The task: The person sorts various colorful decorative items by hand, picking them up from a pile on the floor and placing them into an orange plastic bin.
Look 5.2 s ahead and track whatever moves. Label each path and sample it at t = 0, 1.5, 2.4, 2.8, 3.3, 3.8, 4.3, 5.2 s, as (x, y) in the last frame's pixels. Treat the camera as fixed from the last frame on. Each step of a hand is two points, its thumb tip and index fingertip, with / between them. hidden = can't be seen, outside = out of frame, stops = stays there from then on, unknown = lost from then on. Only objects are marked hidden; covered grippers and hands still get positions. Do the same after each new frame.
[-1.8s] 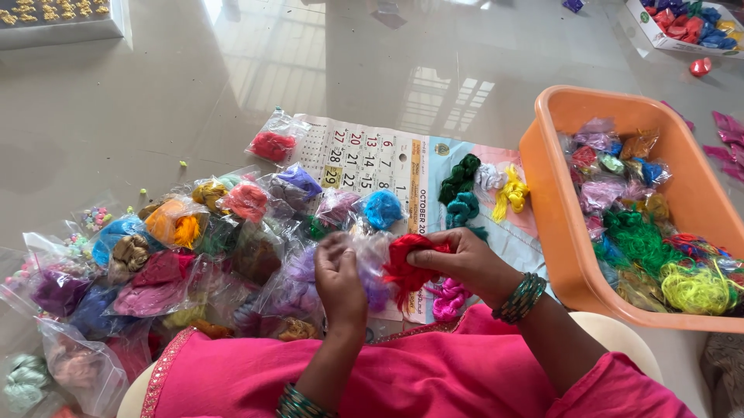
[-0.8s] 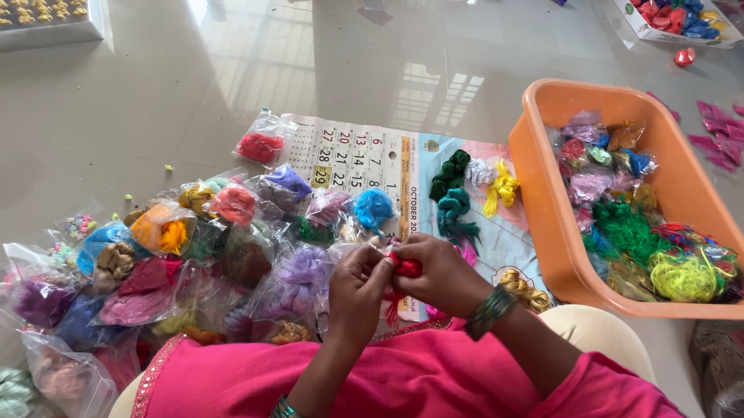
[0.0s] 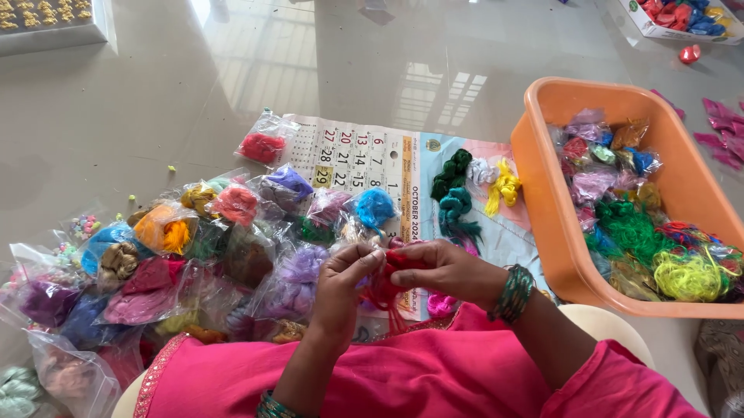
red thread bundle: (389, 276) (374, 263) (328, 184) (322, 189) stops
small clear plastic bag: (380, 265) (372, 260) (327, 186) (322, 192) stops
small clear plastic bag: hidden hidden hidden hidden hidden (356, 321) (354, 325) (369, 255)
left hand: (372, 254)/(377, 258) (357, 251)/(363, 260) (337, 248)/(347, 250) (335, 245)/(345, 246) (266, 236)/(276, 233) (259, 225)/(269, 220) (262, 224)/(272, 221) (347, 238)/(351, 241)
right hand: (398, 275)/(377, 267) (382, 282)/(384, 280) (357, 211)/(337, 205) (503, 234)/(497, 226) (487, 270)/(482, 268) (405, 329)/(376, 315) (399, 351)/(397, 342) (391, 258)/(397, 237)

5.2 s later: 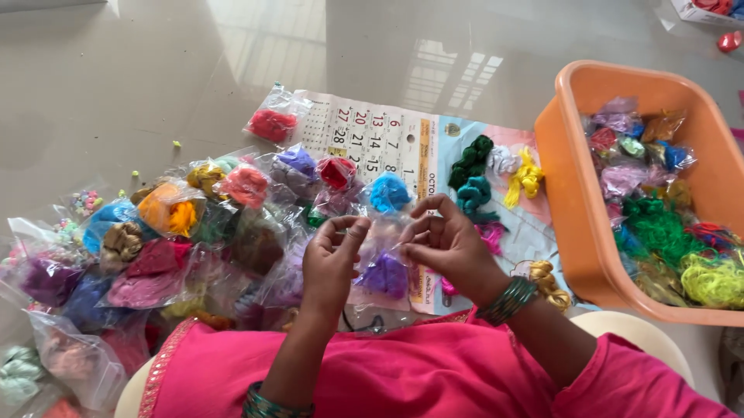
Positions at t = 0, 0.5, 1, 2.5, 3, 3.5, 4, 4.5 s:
bright pink thread bundle: (486, 240) (486, 240) (486, 240) (486, 240) (486, 240) (457, 266) (503, 245) (419, 254)
small clear plastic bag: (385, 242) (380, 239) (383, 238) (365, 246) (370, 247) (356, 237) (367, 238) (381, 256)
left hand: (363, 223)/(366, 225) (370, 238)/(362, 221) (367, 234)/(354, 221) (380, 243)/(357, 229) (350, 244)/(360, 239) (335, 234)/(340, 222) (347, 241)/(354, 222) (384, 252)/(386, 226)
right hand: (408, 245)/(415, 223) (394, 255)/(388, 219) (411, 230)/(411, 219) (383, 263)/(371, 223) (473, 239)/(468, 214) (457, 271)/(457, 254) (506, 235)/(492, 233) (392, 259)/(382, 242)

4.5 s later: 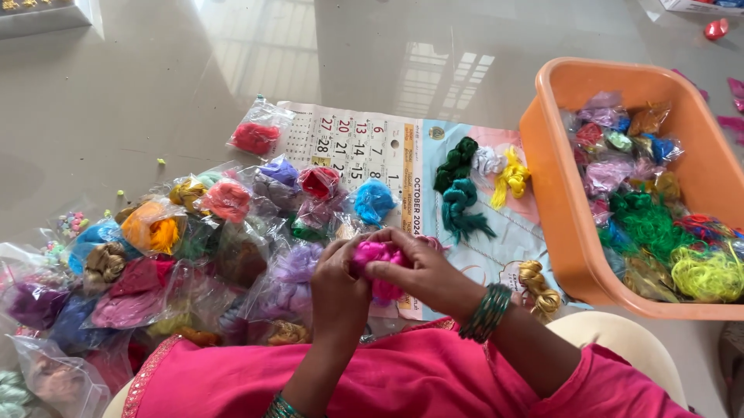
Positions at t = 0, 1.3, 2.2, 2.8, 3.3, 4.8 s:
bright pink thread bundle: (379, 265) (384, 265) (377, 266) (393, 260) (389, 258) (385, 250)
small clear plastic bag: (363, 265) (385, 259) (372, 260) (386, 253) (386, 251) (383, 246)
left hand: (366, 260)/(368, 234) (386, 271)/(376, 238) (372, 267)/(365, 236) (380, 267)/(376, 236) (387, 264)/(379, 235) (377, 260)/(377, 234)
right hand: (373, 267)/(364, 251) (381, 258)/(380, 251) (374, 269)/(373, 247) (379, 263)/(394, 245) (381, 251)/(396, 234) (378, 252)/(389, 237)

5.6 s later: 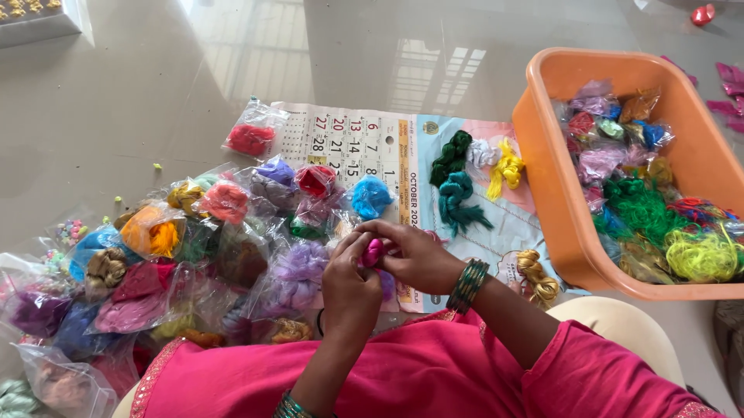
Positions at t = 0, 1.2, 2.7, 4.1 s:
bright pink thread bundle: (373, 252) (378, 266) (405, 198) (380, 221)
small clear plastic bag: (373, 254) (378, 260) (405, 198) (380, 221)
left hand: (367, 265)/(371, 231) (375, 254)/(376, 232) (239, 222)/(226, 204) (322, 239)/(329, 235)
right hand: (378, 258)/(359, 228) (380, 245)/(375, 235) (422, 197)/(417, 194) (395, 269)/(386, 262)

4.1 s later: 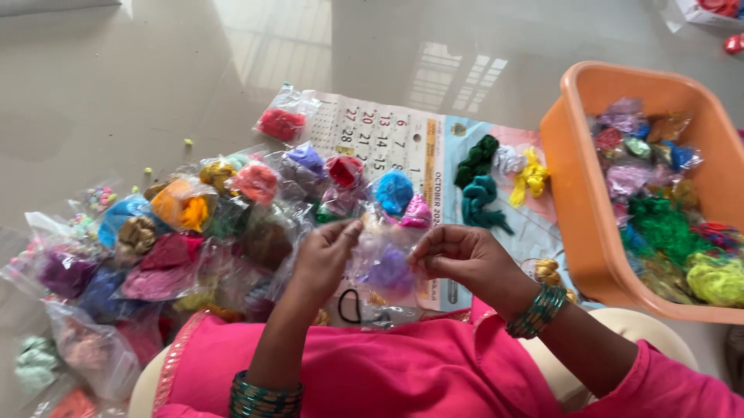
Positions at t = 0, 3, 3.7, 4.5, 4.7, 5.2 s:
small clear plastic bag: (384, 255) (361, 243) (358, 250) (396, 252) (388, 242) (399, 253)
left hand: (353, 227)/(359, 224) (338, 218)/(343, 220) (329, 219)/(347, 223) (394, 261)/(387, 264) (393, 261)/(381, 265) (391, 237)/(384, 244)
right hand: (426, 261)/(418, 254) (720, 356)/(654, 338) (404, 306)/(403, 303) (421, 240)/(409, 199) (406, 236)/(405, 220) (415, 256)/(415, 242)

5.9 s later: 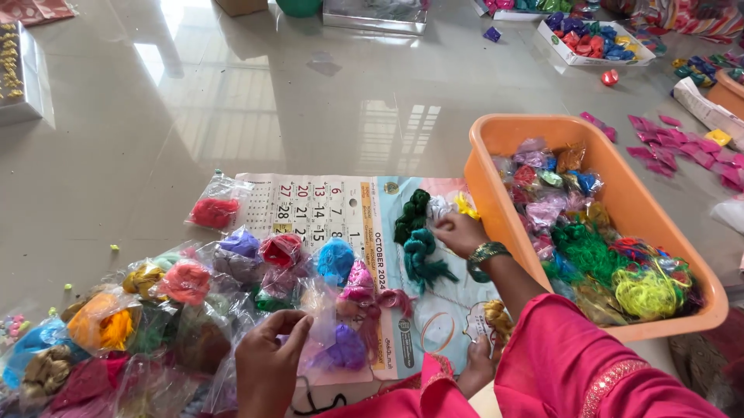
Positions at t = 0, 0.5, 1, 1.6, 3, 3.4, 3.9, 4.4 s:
small clear plastic bag: (319, 316) (323, 308) (319, 334) (317, 322) (319, 320) (325, 317) (310, 304) (328, 311)
white thread bundle: (441, 208) (441, 208) (441, 208) (441, 208) (481, 204) (370, 329) (328, 339) (367, 320)
yellow thread bundle: (466, 207) (466, 207) (466, 207) (461, 225) (448, 247) stops
left hand: (308, 319)/(306, 321) (308, 312)/(307, 314) (306, 324)/(305, 325) (311, 320)/(310, 323) (305, 326)/(307, 326) (321, 328)/(316, 327) (315, 331)/(318, 319) (346, 328)/(337, 329)
right hand: (436, 236)/(437, 230) outside (575, 338)/(584, 334) (469, 238)/(472, 223) (499, 185)/(484, 185) (362, 313)/(357, 327) (351, 348)/(319, 317) (363, 297)/(353, 305)

